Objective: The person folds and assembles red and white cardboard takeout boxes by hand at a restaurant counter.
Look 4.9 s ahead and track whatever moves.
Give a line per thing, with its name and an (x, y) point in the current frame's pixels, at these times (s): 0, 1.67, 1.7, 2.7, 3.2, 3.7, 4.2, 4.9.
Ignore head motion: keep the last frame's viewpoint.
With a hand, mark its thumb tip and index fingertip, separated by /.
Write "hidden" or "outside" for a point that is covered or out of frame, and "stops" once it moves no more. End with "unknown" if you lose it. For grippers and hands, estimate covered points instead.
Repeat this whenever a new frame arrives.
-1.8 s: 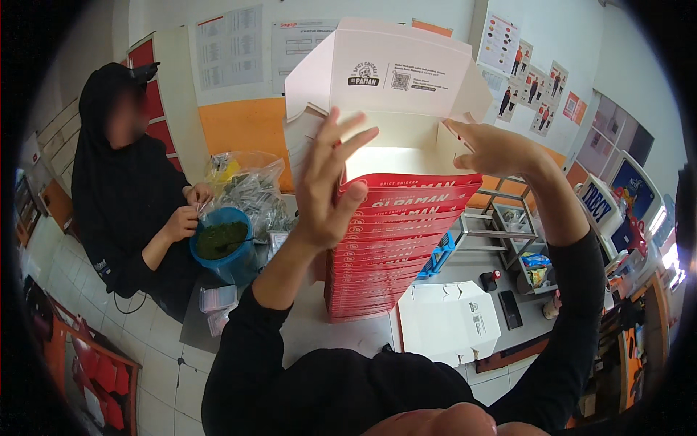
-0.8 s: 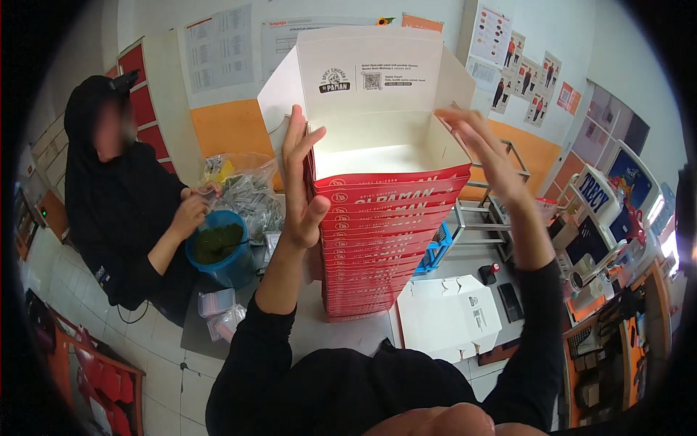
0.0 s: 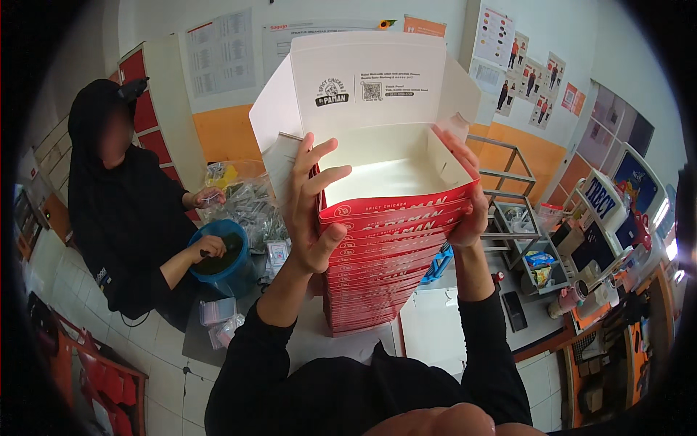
red and white cardboard takeout box: (433, 325) (433, 325) (433, 325) (452, 326) (496, 315) (496, 312) (524, 302) (538, 260)
left hand: (343, 230)/(343, 166) (306, 270)/(263, 198) (302, 290)/(264, 227) (415, 337)/(393, 329) (444, 294)/(449, 307) (450, 302)/(450, 301) (488, 293)/(489, 288) (518, 278)/(523, 270)
right hand: (482, 186)/(452, 141) (507, 232)/(505, 179) (505, 236)/(506, 192) (485, 313)/(494, 304) (540, 308)/(536, 309) (542, 327)/(531, 314) (549, 317)/(546, 304) (539, 320)/(548, 289)

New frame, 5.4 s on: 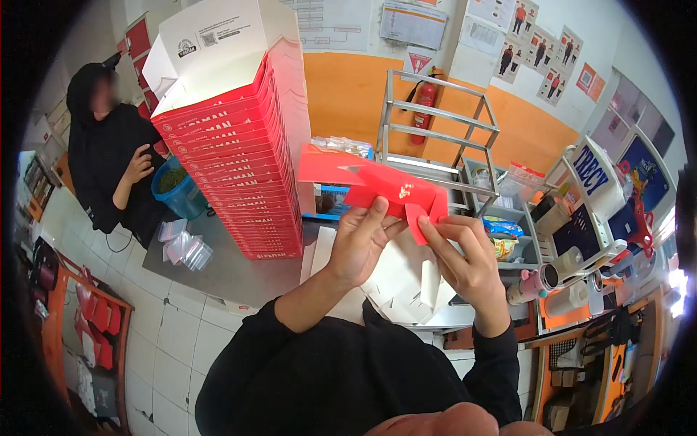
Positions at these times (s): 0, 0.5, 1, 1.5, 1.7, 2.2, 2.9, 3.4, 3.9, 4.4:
red and white cardboard takeout box: (387, 198) (403, 191) (390, 247) (385, 237) (387, 239) (441, 234) (361, 223) (340, 214) (338, 226) (346, 258)
left hand: (372, 199)/(391, 195) (411, 240)/(419, 231) (428, 249)/(432, 238) (429, 253)/(435, 243) (428, 252)/(433, 240) (419, 282)/(437, 245) (374, 231)/(393, 223) (373, 251)/(389, 247) (387, 266)/(391, 244) (385, 280)/(387, 248)
right hand: (437, 256)/(424, 225) (414, 255)/(435, 239) (453, 256)/(459, 256) (444, 260)/(450, 259) (434, 257)/(437, 252) (468, 248)/(486, 227) (390, 264)/(411, 237) (370, 263)/(405, 226) (414, 267)/(419, 264) (408, 267)/(412, 261)

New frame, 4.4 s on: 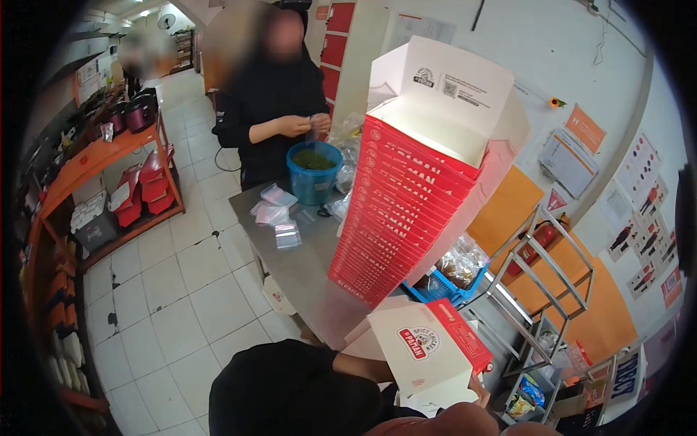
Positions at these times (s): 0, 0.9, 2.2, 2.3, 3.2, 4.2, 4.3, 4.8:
red and white cardboard takeout box: (430, 347) (328, 318) (289, 229) stops
red and white cardboard takeout box: (428, 380) (428, 380) (433, 365) (434, 368) (437, 359) (471, 322) (474, 324) (486, 330)
left hand: (438, 380)/(457, 357) (293, 331)/(291, 326) (342, 288)/(344, 282) (366, 315)/(370, 310) (439, 344)/(438, 346) (467, 344)/(472, 337) (466, 339)/(474, 332) (467, 355)/(474, 350)
right hand: (456, 380)/(463, 378) (379, 333)/(388, 324) (455, 357)/(479, 359) (459, 367)/(487, 367) (447, 367)/(451, 363) (475, 374)/(492, 356) (475, 377)/(489, 357) (473, 371)/(493, 364)

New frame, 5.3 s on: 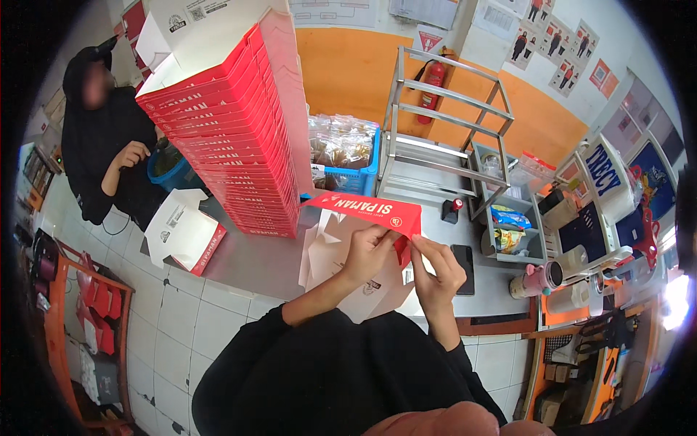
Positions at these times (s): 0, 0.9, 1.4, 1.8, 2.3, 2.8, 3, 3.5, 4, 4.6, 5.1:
red and white cardboard takeout box: (359, 234) (369, 221) (377, 245) (351, 245) (333, 241) (361, 231) (378, 250) (364, 243) (362, 220) (213, 261) (181, 229)
left hand: (397, 232)/(403, 227) (393, 281)/(405, 272) (360, 232)/(373, 223) (372, 237)/(382, 226) (361, 233)/(380, 226) (430, 266)/(434, 251) (424, 262)/(428, 249) (424, 268)/(427, 253) (350, 274)/(342, 245) (226, 296)/(221, 290) (205, 254)/(197, 253)
right hand: (412, 247)/(418, 239) (410, 251)/(452, 213) (399, 264)/(400, 253) (413, 253)/(414, 227) (375, 272)/(382, 250) (418, 253)/(434, 235) (449, 260)/(454, 242) (422, 254)/(431, 246) (420, 213)/(422, 202) (351, 246)/(344, 249) (382, 246)/(381, 245)

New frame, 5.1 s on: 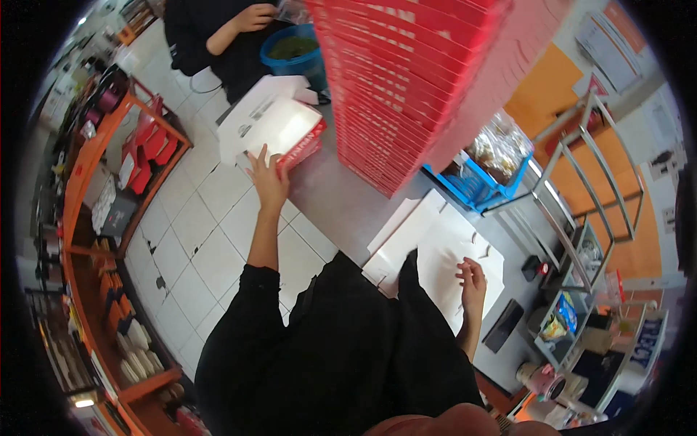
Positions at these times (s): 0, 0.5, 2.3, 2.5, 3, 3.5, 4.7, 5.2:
red and white cardboard takeout box: (441, 256) (441, 256) (471, 250) (473, 245) (517, 270) (523, 284) (494, 277) (510, 266)
left hand: (287, 161)/(279, 155) (288, 156)/(278, 156) (447, 260)/(438, 215) (484, 257)/(490, 232) (503, 308)/(518, 301) (514, 314)/(519, 316) (499, 284)/(510, 283) (497, 304)/(502, 301)
right hand: (465, 263)/(463, 258) (479, 284)/(481, 280) (502, 302)/(507, 296) (485, 318)/(487, 314) (510, 321)/(522, 315) (506, 318)/(510, 320) (494, 311)/(504, 315) (493, 323)/(554, 302)

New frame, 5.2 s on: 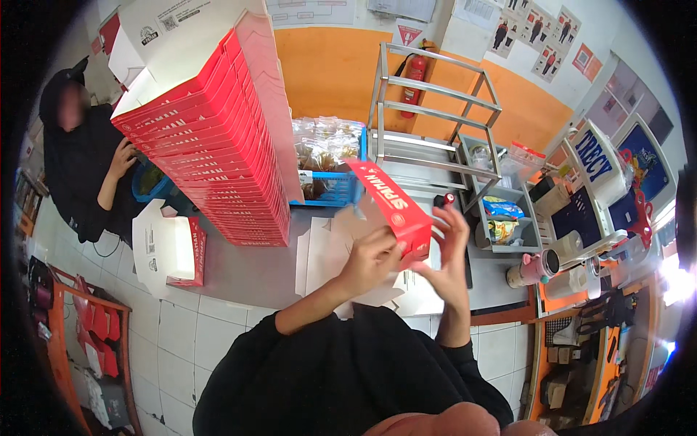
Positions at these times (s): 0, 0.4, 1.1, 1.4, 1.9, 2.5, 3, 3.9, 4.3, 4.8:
red and white cardboard takeout box: (383, 218) (395, 227) (370, 221) (353, 221) (356, 227) (367, 248) (306, 251) (159, 245) (165, 247) (165, 247)
red and white cardboard takeout box: (340, 259) (340, 259) (340, 259) (340, 259) (340, 259) (340, 259) (340, 259) (365, 257) (362, 261) (372, 258)
left hand: (405, 251)/(409, 246) (398, 267)/(402, 224) (367, 217)/(390, 215) (389, 237)/(399, 234) (395, 260)/(393, 232) (395, 273)/(395, 242) (320, 291)/(326, 276) (194, 250)/(183, 249) (297, 268)/(293, 263) (309, 229)/(325, 222)
right hand: (406, 265)/(448, 209) (427, 241)/(435, 217) (386, 275)/(396, 243) (391, 249)/(425, 217) (418, 253)/(421, 243) (393, 253)/(409, 237) (415, 232)/(406, 228) (403, 258)/(429, 242) (408, 251)/(431, 240) (449, 321)/(428, 294)

